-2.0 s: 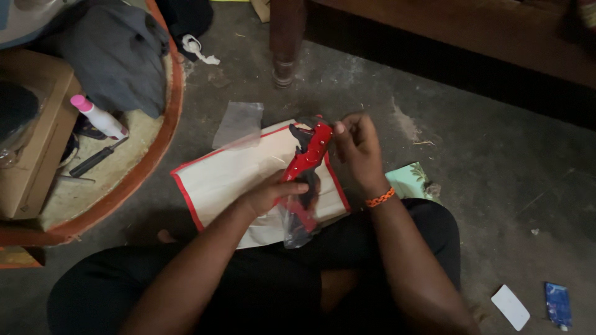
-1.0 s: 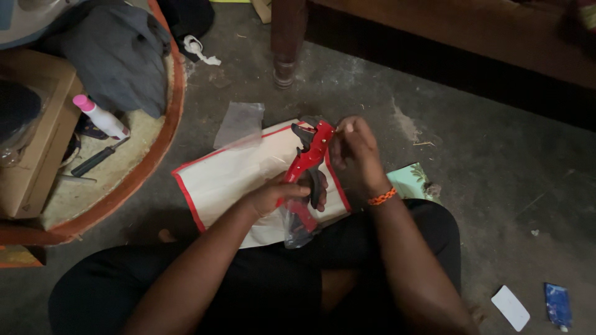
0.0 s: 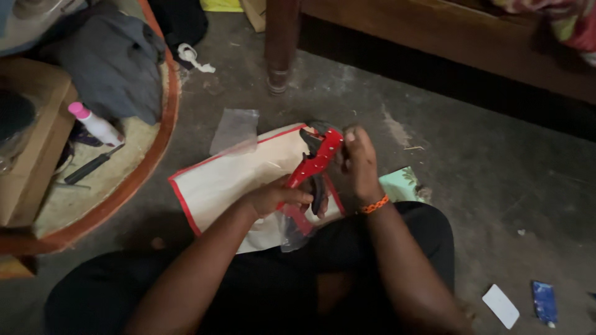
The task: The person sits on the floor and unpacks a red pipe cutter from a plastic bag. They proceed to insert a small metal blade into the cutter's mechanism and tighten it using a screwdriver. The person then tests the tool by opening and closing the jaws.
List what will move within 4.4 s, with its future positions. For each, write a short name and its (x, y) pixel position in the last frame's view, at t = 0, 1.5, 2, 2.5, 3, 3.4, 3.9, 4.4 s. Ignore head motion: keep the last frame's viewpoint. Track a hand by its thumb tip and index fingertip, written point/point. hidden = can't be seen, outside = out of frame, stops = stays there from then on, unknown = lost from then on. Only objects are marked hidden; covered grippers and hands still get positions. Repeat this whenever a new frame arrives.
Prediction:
left hand: (308, 200)/(317, 200) (306, 200)/(319, 195) (300, 194)/(320, 196) (310, 192)/(318, 191) (312, 192)/(320, 190) (304, 193)/(319, 193) (294, 185)/(317, 193) (297, 185)/(314, 190)

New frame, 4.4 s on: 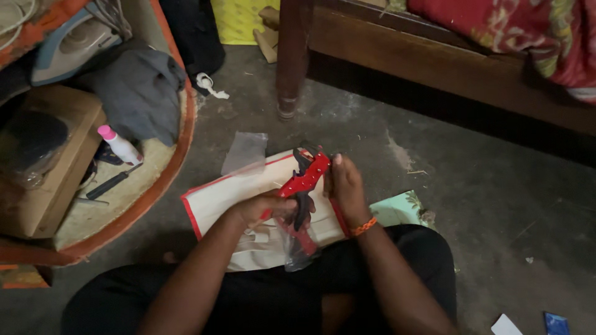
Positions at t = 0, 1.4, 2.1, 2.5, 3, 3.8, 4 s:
left hand: (293, 205)/(310, 210) (293, 216)/(310, 213) (276, 217)/(298, 211) (286, 217)/(306, 216) (291, 196)/(310, 194) (286, 173)/(316, 185) (285, 173)/(313, 180)
right hand: (339, 157)/(332, 174) (342, 164)/(334, 171) (334, 167)/(329, 171) (338, 168)/(334, 171) (341, 153)/(332, 167) (284, 197)/(279, 182) (291, 193)/(284, 183)

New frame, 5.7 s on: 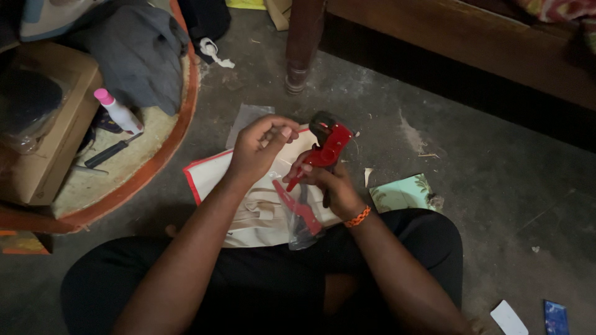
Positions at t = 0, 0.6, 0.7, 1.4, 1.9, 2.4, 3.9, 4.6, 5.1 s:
red and black pipe cutter: (327, 154) (334, 150) (332, 151) (327, 152) (324, 155) (323, 154) (316, 154) (314, 157) (316, 152)
right hand: (308, 166)/(300, 161) (317, 161)/(306, 159) (314, 162)/(303, 162) (308, 164)/(303, 166) (306, 168)/(300, 169) (308, 169)/(302, 172) (302, 167)/(299, 170) (301, 169)/(296, 173) (306, 169)/(303, 173)

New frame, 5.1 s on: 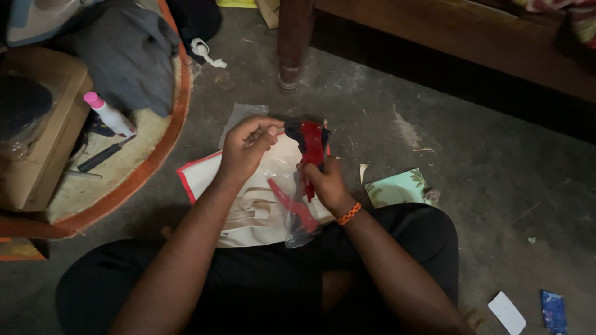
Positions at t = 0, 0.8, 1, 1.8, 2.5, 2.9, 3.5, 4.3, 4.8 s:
left hand: (275, 131)/(281, 125) (274, 130)/(280, 124) (274, 130)/(280, 125) (273, 130)/(278, 124) (274, 131)/(279, 127) (277, 133)/(282, 127) (269, 124)/(270, 110) (271, 124)/(272, 110) (310, 157)/(310, 127)

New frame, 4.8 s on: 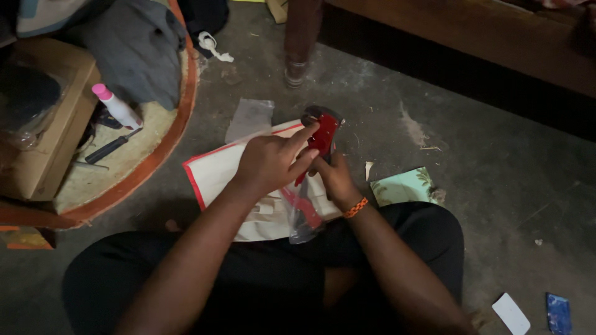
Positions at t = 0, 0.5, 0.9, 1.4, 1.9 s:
left hand: (314, 154)/(315, 123) (311, 147)/(308, 119) (309, 148)/(307, 120) (309, 144)/(305, 121) (308, 143)/(303, 122)
right hand: (311, 157)/(305, 157) (310, 159)/(304, 160) (309, 158)/(302, 159) (308, 160)/(302, 160) (324, 176)/(317, 177)

